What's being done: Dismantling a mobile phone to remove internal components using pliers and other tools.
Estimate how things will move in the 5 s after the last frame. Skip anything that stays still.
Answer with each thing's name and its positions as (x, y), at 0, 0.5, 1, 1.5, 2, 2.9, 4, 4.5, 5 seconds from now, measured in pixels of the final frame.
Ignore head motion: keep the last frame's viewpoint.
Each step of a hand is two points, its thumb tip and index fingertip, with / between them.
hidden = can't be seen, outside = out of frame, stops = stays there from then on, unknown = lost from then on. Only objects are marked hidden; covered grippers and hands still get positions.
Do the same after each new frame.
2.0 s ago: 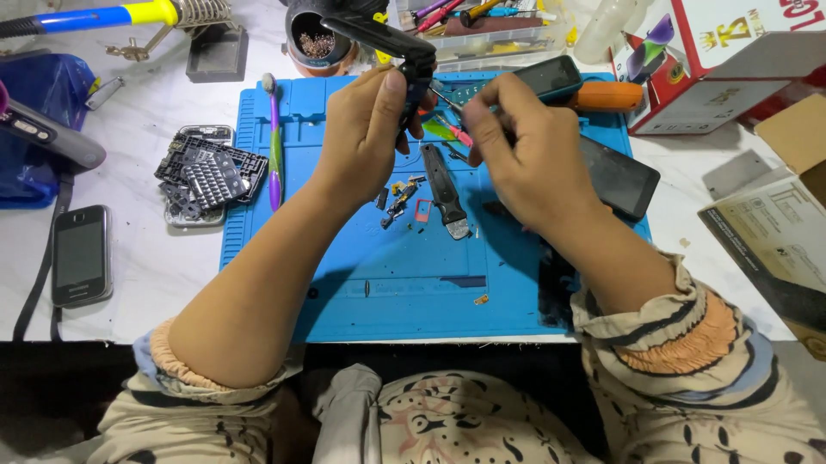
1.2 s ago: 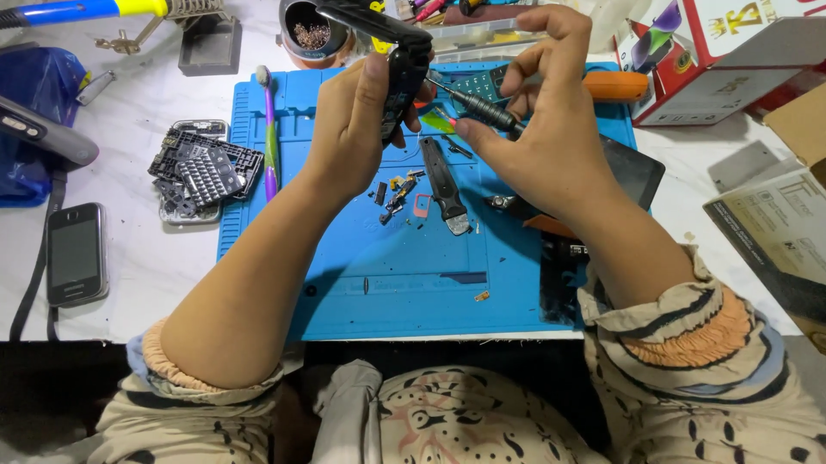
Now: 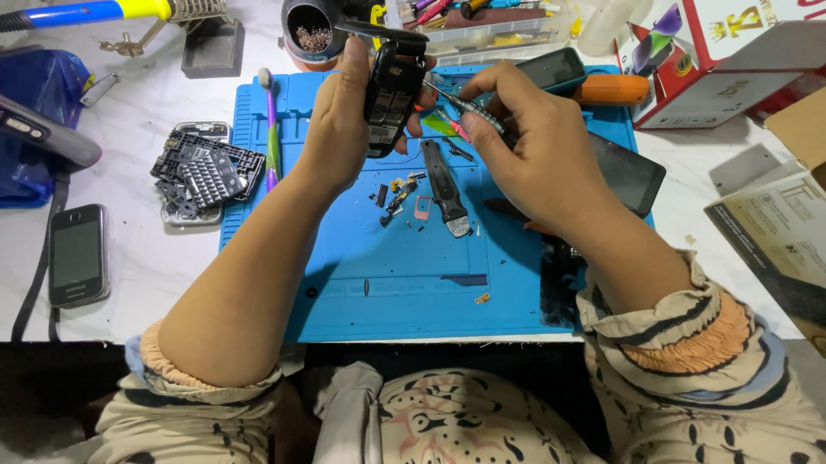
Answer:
black flip phone body: (392, 98) (402, 93) (398, 95) (398, 90) (389, 87) (398, 98) (409, 98) (401, 93) (407, 92)
black flip phone screen lid: (379, 32) (371, 28) (368, 24) (364, 25) (356, 24) (372, 29) (380, 31) (369, 21) (374, 24)
left hand: (358, 48)/(431, 61) (376, 67)/(428, 79) (376, 58)/(419, 107) (374, 51)/(415, 107) (364, 33)/(421, 94) (367, 45)/(431, 96) (369, 67)/(436, 99) (364, 55)/(436, 88) (376, 59)/(433, 99)
right hand: (467, 118)/(463, 100) (460, 129)/(462, 101) (482, 94)/(502, 55) (474, 107)/(487, 57) (471, 121)/(466, 81) (466, 127)/(455, 89) (478, 107)/(514, 47) (470, 105)/(486, 60) (488, 86)/(485, 64)

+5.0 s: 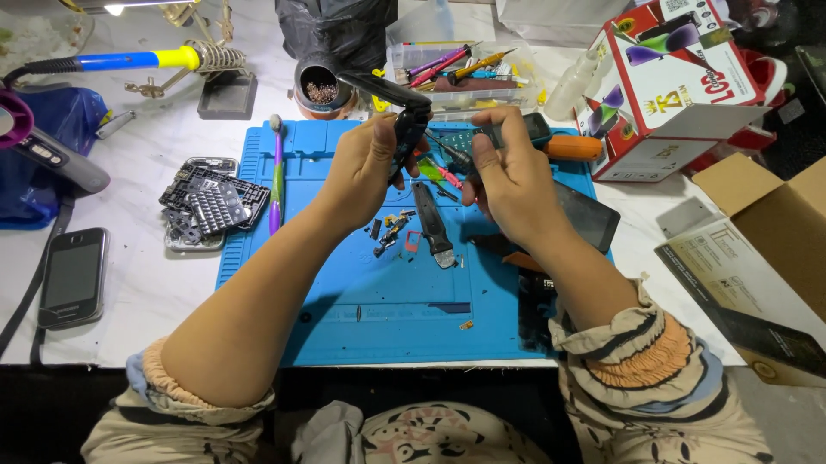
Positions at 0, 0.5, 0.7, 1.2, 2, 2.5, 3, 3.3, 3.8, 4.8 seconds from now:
black flip phone body: (407, 142) (404, 143) (403, 142) (388, 142) (382, 132) (366, 125) (379, 128) (395, 132) (384, 126) (375, 128)
black flip phone screen lid: (383, 89) (383, 89) (382, 88) (377, 89) (383, 77) (356, 64) (344, 72) (349, 78) (345, 77) (338, 73)
metal precision screwdriver: (461, 159) (459, 161) (469, 166) (469, 169) (444, 201) (450, 198) (445, 198) (438, 190) (435, 186) (441, 194)
left hand: (385, 116)/(427, 149) (381, 115)/(424, 149) (376, 113)/(423, 147) (346, 92)/(422, 129) (347, 86)/(419, 78) (326, 78)/(394, 64) (350, 95)/(409, 73) (373, 118)/(425, 120) (356, 100)/(415, 121) (342, 97)/(400, 75)
right hand: (473, 141)/(470, 123) (467, 147)/(483, 122) (451, 162)/(480, 115) (463, 161)/(464, 130) (424, 201)/(423, 184) (433, 197)/(429, 182) (426, 197)/(427, 183) (439, 173)/(427, 205) (430, 178)/(436, 189) (422, 195)/(452, 139)

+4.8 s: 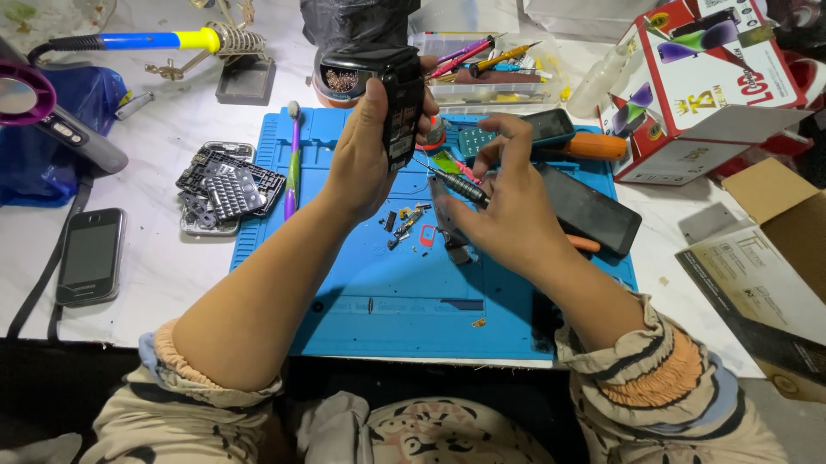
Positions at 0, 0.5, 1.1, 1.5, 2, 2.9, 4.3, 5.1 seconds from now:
black flip phone body: (403, 117) (386, 111) (387, 112) (397, 118) (410, 124) (401, 132) stops
black flip phone screen lid: (368, 59) (369, 49) (337, 66) (348, 68) (364, 69) (390, 71) (368, 84) (361, 79)
metal precision screwdriver: (465, 188) (466, 188) (453, 196) (453, 197) (447, 197) (449, 215) (433, 201) (457, 203)
left hand: (372, 84)/(431, 63) (346, 67)/(409, 50) (357, 70)/(396, 53) (374, 80)/(408, 55) (394, 95)/(429, 74) (367, 86)/(427, 74) (392, 105)/(431, 85) (386, 99)/(425, 76)
right hand: (446, 189)/(480, 132) (450, 190)/(448, 158) (437, 198)/(433, 174) (437, 199)/(432, 178) (439, 192)/(426, 190) (442, 217)/(441, 203) (437, 199)/(436, 200) (438, 209)/(453, 186)

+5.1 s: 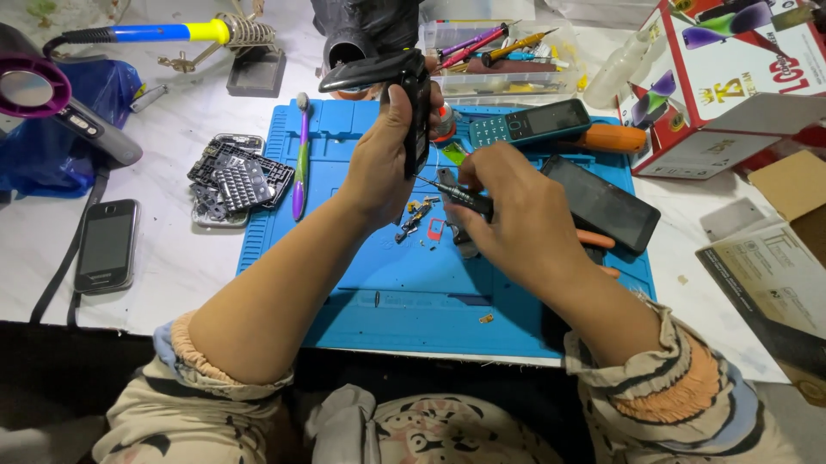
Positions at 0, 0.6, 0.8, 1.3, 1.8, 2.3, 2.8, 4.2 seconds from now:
black flip phone body: (417, 124) (416, 123) (418, 121) (413, 120) (397, 115) (402, 119) (405, 121) (420, 128)
black flip phone screen lid: (370, 71) (372, 72) (373, 71) (368, 70) (387, 58) (396, 60) (399, 61) (411, 71)
metal precision screwdriver: (467, 198) (470, 195) (472, 196) (467, 196) (486, 190) (482, 193) (479, 192) (507, 158)
left hand: (396, 91)/(436, 67) (398, 88)/(438, 66) (396, 87)/(438, 68) (391, 84)/(433, 63) (358, 66)/(428, 62) (366, 71)/(433, 67) (369, 71)/(433, 64) (387, 82)/(455, 78)
right hand: (448, 204)/(464, 180) (444, 205)/(481, 132) (456, 199)/(472, 138) (454, 208)/(452, 169) (467, 192)/(463, 167) (465, 197)/(460, 173) (467, 199)/(462, 177) (492, 161)/(490, 138)

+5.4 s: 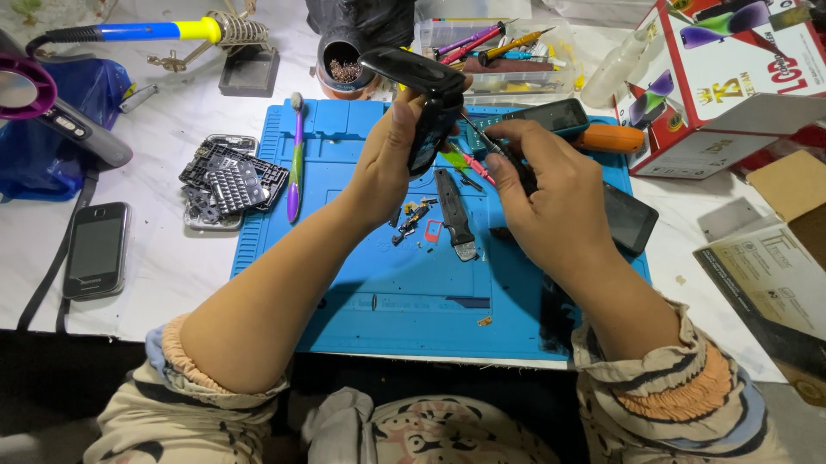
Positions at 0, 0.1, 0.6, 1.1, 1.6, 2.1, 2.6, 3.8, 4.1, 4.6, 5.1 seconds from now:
black flip phone body: (434, 131) (434, 133) (434, 132) (435, 133) (442, 128) (436, 127) (433, 118) (418, 126) (430, 117) (433, 160) (423, 144)
black flip phone screen lid: (410, 71) (411, 72) (409, 73) (412, 76) (415, 75) (408, 75) (401, 72) (399, 70) (399, 72) (374, 123) (373, 108)
metal precision screwdriver: (508, 157) (508, 157) (508, 156) (504, 159) (500, 153) (504, 155) (483, 157) (485, 151) (482, 142) (470, 192) (473, 192)
left hand: (403, 107)/(465, 83) (407, 108)/(459, 85) (414, 113)/(468, 79) (415, 105)/(461, 86) (434, 126)/(469, 130) (429, 120)/(444, 150) (423, 116)/(444, 139) (396, 89)/(446, 82) (430, 97)/(456, 118) (422, 113)/(444, 133) (425, 174)/(438, 145)
right hand: (493, 156)/(492, 136) (493, 156)/(493, 133) (493, 157)/(493, 132) (490, 157)/(490, 134) (512, 137)/(495, 151) (485, 152)/(537, 98) (506, 138)/(518, 111) (481, 156)/(485, 135) (503, 149)/(499, 122) (457, 198)/(471, 168) (466, 198)/(485, 169)

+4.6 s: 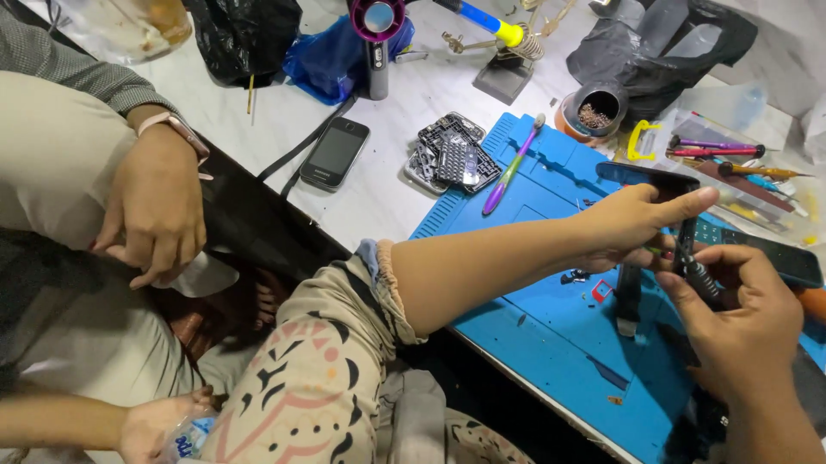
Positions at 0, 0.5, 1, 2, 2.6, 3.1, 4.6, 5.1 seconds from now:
black flip phone body: (684, 235) (707, 219) (677, 197) (689, 198) (694, 214) (666, 283) (687, 203) (688, 219)
black flip phone screen lid: (645, 177) (675, 167) (654, 135) (760, 133) (800, 146) (787, 269) (624, 317) (624, 317)
metal precision screwdriver: (703, 280) (701, 280) (786, 259) (604, 306) (590, 340) stops
black pry tool with metal blade: (629, 296) (629, 296) (629, 296) (629, 296) (629, 296) (629, 296) (753, 245) outside
left hand: (719, 193)/(701, 216) (713, 247)/(704, 225) (727, 200)/(703, 188) (705, 125)/(767, 143) (731, 197)/(737, 188) (708, 313)/(701, 309) (710, 168)/(712, 180) (727, 193)/(726, 190)
right hand: (665, 275)/(698, 258) (671, 280)/(709, 265) (764, 267)/(743, 253) (590, 307)/(602, 283) (642, 297)/(668, 260) (794, 269)/(748, 259) (750, 259)/(800, 238) outside

